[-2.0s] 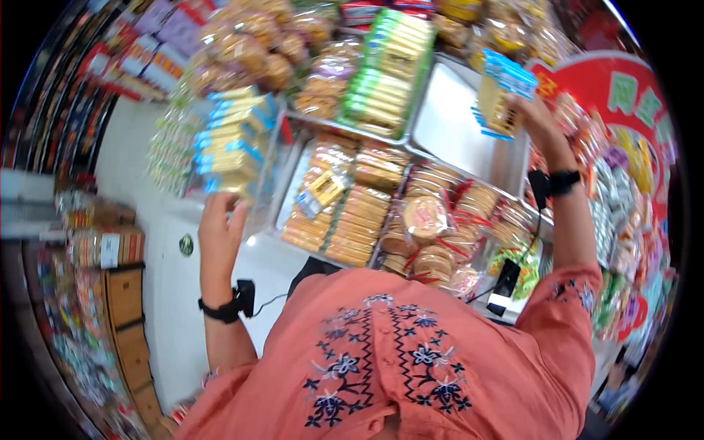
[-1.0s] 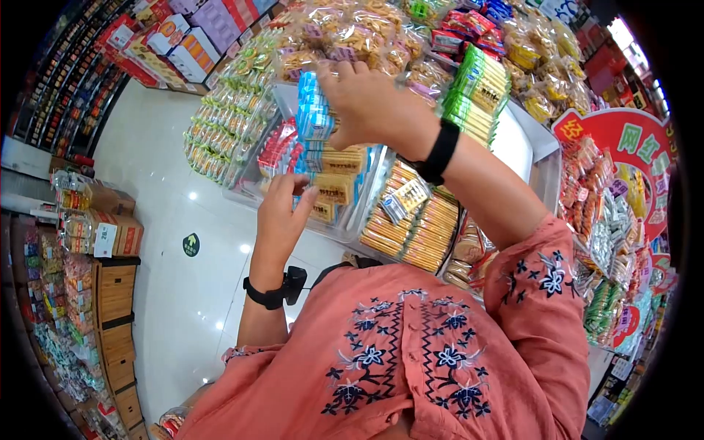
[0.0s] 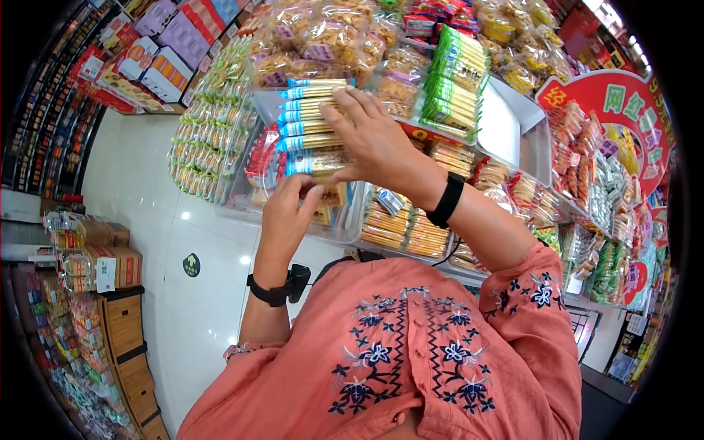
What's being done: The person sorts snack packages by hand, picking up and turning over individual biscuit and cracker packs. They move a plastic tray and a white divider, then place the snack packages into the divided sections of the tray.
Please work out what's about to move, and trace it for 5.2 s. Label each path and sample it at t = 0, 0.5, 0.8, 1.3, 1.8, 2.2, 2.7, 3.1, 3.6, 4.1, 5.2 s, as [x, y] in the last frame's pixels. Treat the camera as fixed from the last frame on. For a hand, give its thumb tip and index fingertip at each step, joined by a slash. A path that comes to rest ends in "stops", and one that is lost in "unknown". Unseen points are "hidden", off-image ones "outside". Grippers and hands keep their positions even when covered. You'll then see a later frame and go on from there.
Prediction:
white plastic board: [498, 128] [498, 128] [498, 128] [498, 128] [498, 128] [508, 130] [515, 113] [555, 110] [574, 130] [567, 122] [556, 131]
left hand: [317, 189]/[311, 183] [317, 191]/[310, 190] [354, 201]/[347, 198] [488, 192]/[486, 173] [506, 157]/[489, 139] [512, 150]/[495, 141] [523, 126]/[515, 123] [495, 142]/[489, 141] [482, 136]/[478, 138] stops
right hand: [337, 174]/[324, 106] [343, 173]/[348, 109] [445, 130]/[453, 100] [539, 148]/[536, 149] [530, 159]/[528, 157] [523, 159]/[524, 152] [529, 151]/[534, 138] [566, 154]/[569, 140] [580, 167]/[582, 158] [574, 160]/[577, 150] [565, 154]/[568, 144]

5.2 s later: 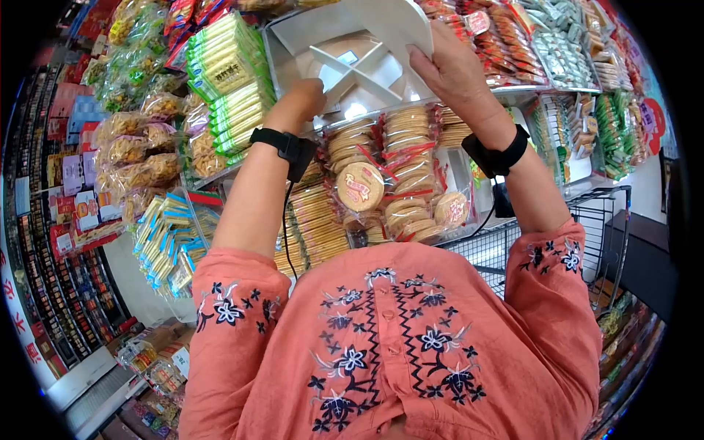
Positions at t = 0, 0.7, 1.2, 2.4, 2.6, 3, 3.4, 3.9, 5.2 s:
white plastic board: [391, 19] [382, 16] [400, 7] [408, 27] [410, 26] [405, 13] [409, 20] [411, 20] [411, 28]
white cross-shaped divider: [352, 69] [353, 65] [355, 65] [358, 69] [360, 68] [360, 65] [353, 58] [359, 48] [355, 50]
left hand: [321, 96]/[319, 95] [320, 91]/[315, 90] [320, 89]/[316, 90] [318, 87]/[319, 87] [319, 85]/[318, 82] [320, 82]/[318, 81] [322, 83]/[316, 81] [361, 88]/[360, 69] [338, 65]/[331, 60]
right hand: [413, 50]/[405, 31] [409, 53]/[401, 35] [422, 44]/[417, 23] [424, 49]/[423, 34] [426, 49]/[424, 33] stops

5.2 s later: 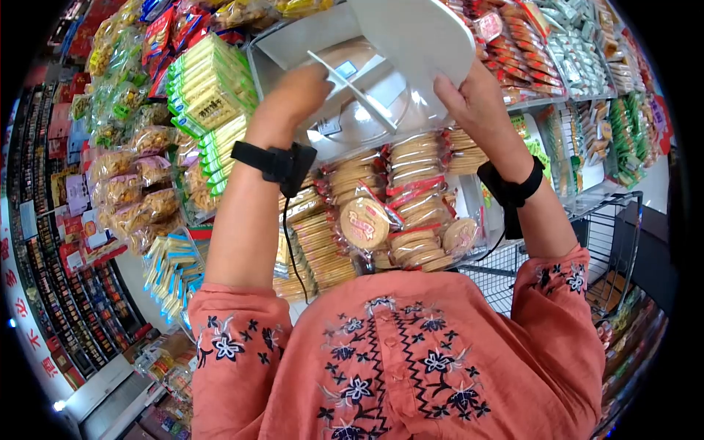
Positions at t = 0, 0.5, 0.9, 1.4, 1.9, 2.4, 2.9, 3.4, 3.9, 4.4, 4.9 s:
white plastic board: [416, 46] [414, 26] [336, 40] [343, 81] [349, 74] [352, 75] [350, 73] [347, 77] [341, 88] stops
left hand: [333, 86]/[326, 79] [321, 96]/[315, 90] [265, 88]/[325, 96] [277, 107]/[300, 97] [294, 98]/[295, 99] [322, 108]/[302, 91] [351, 119]/[346, 116] [352, 144]/[336, 123] [304, 294]/[298, 270] [270, 326]/[254, 302] [199, 340]/[192, 329]
right hand: [439, 75]/[434, 53] [447, 76]/[446, 49] [391, 97]/[377, 60] [380, 138]/[360, 110] [369, 144]/[366, 114] [368, 141]/[375, 130] [366, 141]/[381, 135] [372, 145]/[377, 137] [392, 101]/[399, 112] [269, 328]/[254, 306] [239, 326]/[231, 312]

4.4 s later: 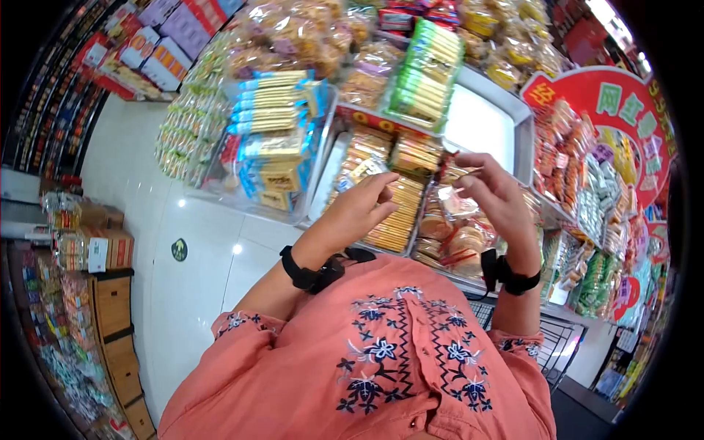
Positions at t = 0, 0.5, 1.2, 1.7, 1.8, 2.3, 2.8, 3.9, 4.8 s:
blue-and-yellow soda cracker pack: [279, 76] [279, 76] [279, 76] [279, 76] [279, 76] [281, 75] [275, 68] [340, 121] [332, 133]
left hand: [393, 204]/[393, 177] [272, 168]/[274, 153] [227, 135]/[222, 126] [228, 119]/[225, 109] [224, 113]/[221, 102] [252, 84]/[258, 78] [249, 68]/[250, 69] [300, 112]/[303, 124] [287, 120]/[296, 133]
right hand: [466, 180]/[458, 161] [342, 189]/[339, 173] [329, 145]/[327, 133] [342, 146]/[341, 135] [340, 145]/[338, 135] [347, 149]/[344, 137] [348, 139]/[344, 131] [381, 125]/[367, 124] [371, 137]/[358, 140]

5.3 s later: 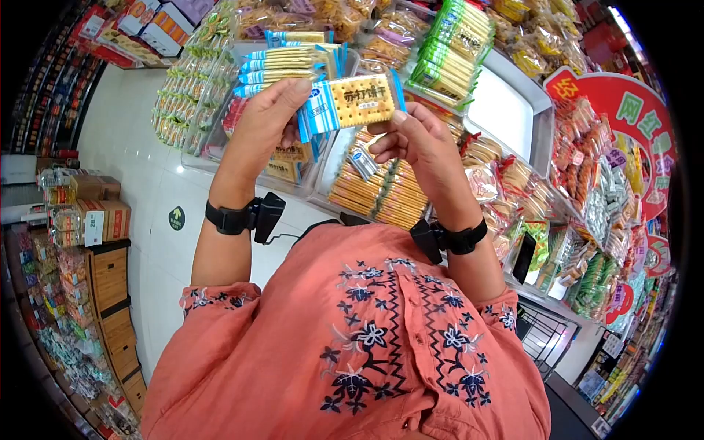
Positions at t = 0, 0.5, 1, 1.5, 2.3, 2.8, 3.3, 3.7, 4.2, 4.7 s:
blue-and-yellow soda cracker pack: [353, 102] [372, 98] [374, 96] [377, 99] [442, 127] [485, 152] [557, 92] [509, 68] [495, 71] [507, 75]
left hand: [306, 82]/[314, 102] [323, 88]/[331, 105] [325, 90]/[332, 105] [332, 99]/[336, 113] [421, 119]/[417, 109] [475, 135]/[474, 127] [486, 121]/[483, 105] [446, 140]/[443, 126] [427, 144]/[421, 131] [432, 152]/[427, 141]
right hand: [401, 111]/[383, 113] [420, 100]/[399, 103] [421, 95]/[401, 99] [422, 97]/[405, 104] [472, 134]/[467, 123] [504, 157]/[502, 144] [575, 100]/[573, 93] [522, 70]/[520, 66] [508, 71]/[506, 68] [524, 79]/[520, 74]

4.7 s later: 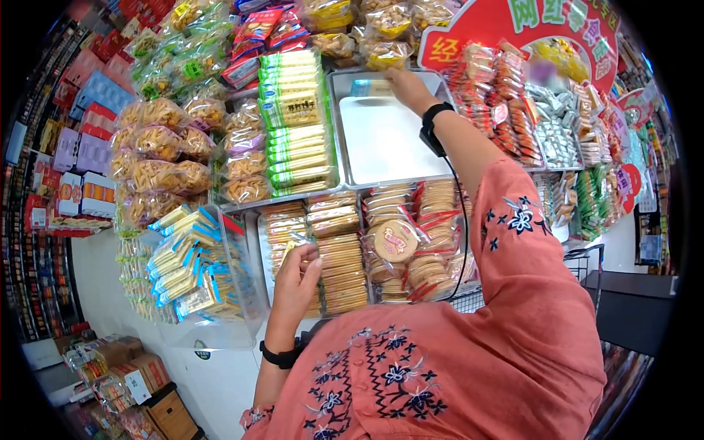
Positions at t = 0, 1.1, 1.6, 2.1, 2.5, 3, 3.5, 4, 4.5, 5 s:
white plastic board: [388, 139] [396, 129] [393, 128] [391, 129] [394, 129] [400, 138] [403, 141] [404, 133] [409, 135] [413, 132]
blue-and-yellow soda cracker pack: [375, 88] [408, 95] [400, 103] [398, 102] [398, 96] [405, 84] [460, 129] [483, 170] [480, 179] [473, 180]
left hand: [319, 262]/[314, 248] [337, 269]/[330, 257] [335, 272]/[327, 261] [336, 271]/[329, 259] [338, 263]/[333, 254] [365, 189]/[357, 173] [385, 160]/[367, 151] [386, 162]/[366, 139] [381, 161]/[358, 138] [387, 152]/[359, 130]
right hand: [392, 80]/[387, 77] [424, 86]/[420, 83] [413, 105]/[410, 97] [409, 104]/[406, 99] [407, 95]/[405, 93] [415, 85]/[416, 83] [475, 123]/[464, 121] [495, 168]/[484, 162] [492, 175]/[482, 168] [487, 176]/[475, 172]

